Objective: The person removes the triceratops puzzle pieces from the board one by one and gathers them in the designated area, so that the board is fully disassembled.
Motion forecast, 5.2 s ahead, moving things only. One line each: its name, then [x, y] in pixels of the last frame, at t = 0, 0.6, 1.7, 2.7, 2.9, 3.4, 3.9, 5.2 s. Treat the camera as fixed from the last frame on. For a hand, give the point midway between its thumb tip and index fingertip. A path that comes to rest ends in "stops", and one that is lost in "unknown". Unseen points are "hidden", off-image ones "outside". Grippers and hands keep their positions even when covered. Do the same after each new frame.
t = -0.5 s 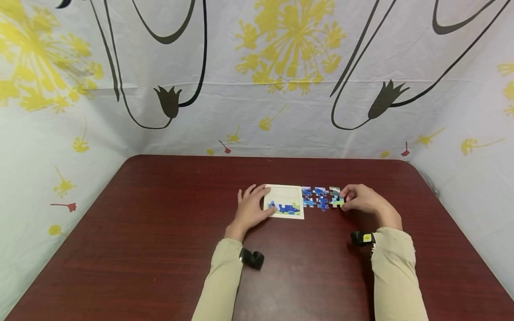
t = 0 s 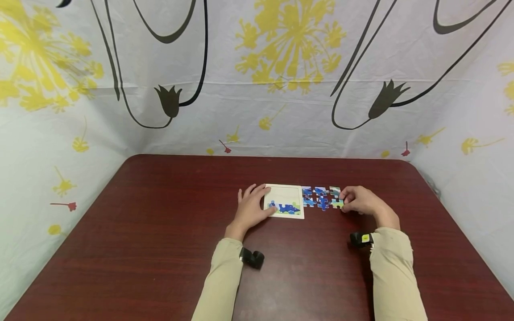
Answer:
blue puzzle corner piece with green edge: [272, 206] [272, 206] [272, 206] [273, 208] [273, 208] [273, 207] [272, 207] [310, 213]
right hand: [345, 204] [335, 197] [280, 209] [280, 208] [280, 209] [280, 209] [280, 208] [319, 214]

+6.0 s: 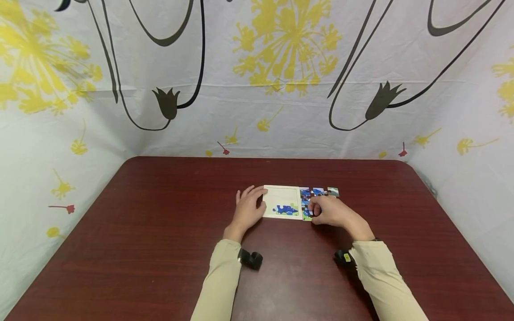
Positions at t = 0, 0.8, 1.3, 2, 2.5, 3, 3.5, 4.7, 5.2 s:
mostly dark blue puzzle edge piece: [281, 210] [281, 210] [281, 210] [281, 210] [281, 210] [281, 211] [282, 207] [324, 213] [323, 216]
right hand: [317, 216] [299, 209] [293, 207] [294, 209] [294, 210] [293, 209] [294, 207] [335, 213] [334, 215]

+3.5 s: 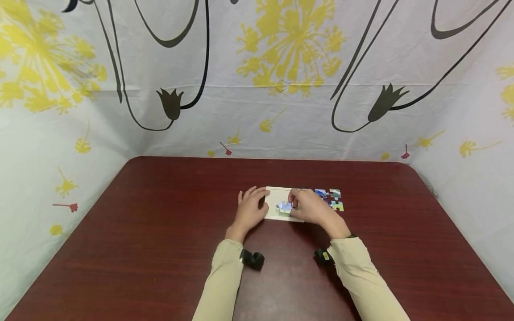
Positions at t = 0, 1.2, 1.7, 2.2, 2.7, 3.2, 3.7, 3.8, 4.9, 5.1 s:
mostly dark blue puzzle edge piece: [284, 208] [326, 215] [325, 217] stops
right hand: [296, 208] [337, 214] [336, 217] [337, 217] [321, 210] [302, 214] [302, 215] [302, 215] [302, 212] [301, 210]

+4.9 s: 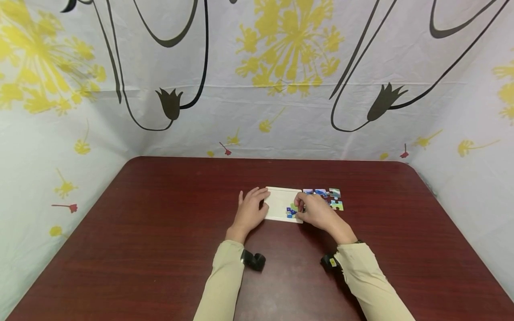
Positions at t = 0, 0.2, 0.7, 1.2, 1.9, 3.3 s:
right hand: [302, 211] [301, 210] [300, 211] [295, 215] [292, 217] unknown

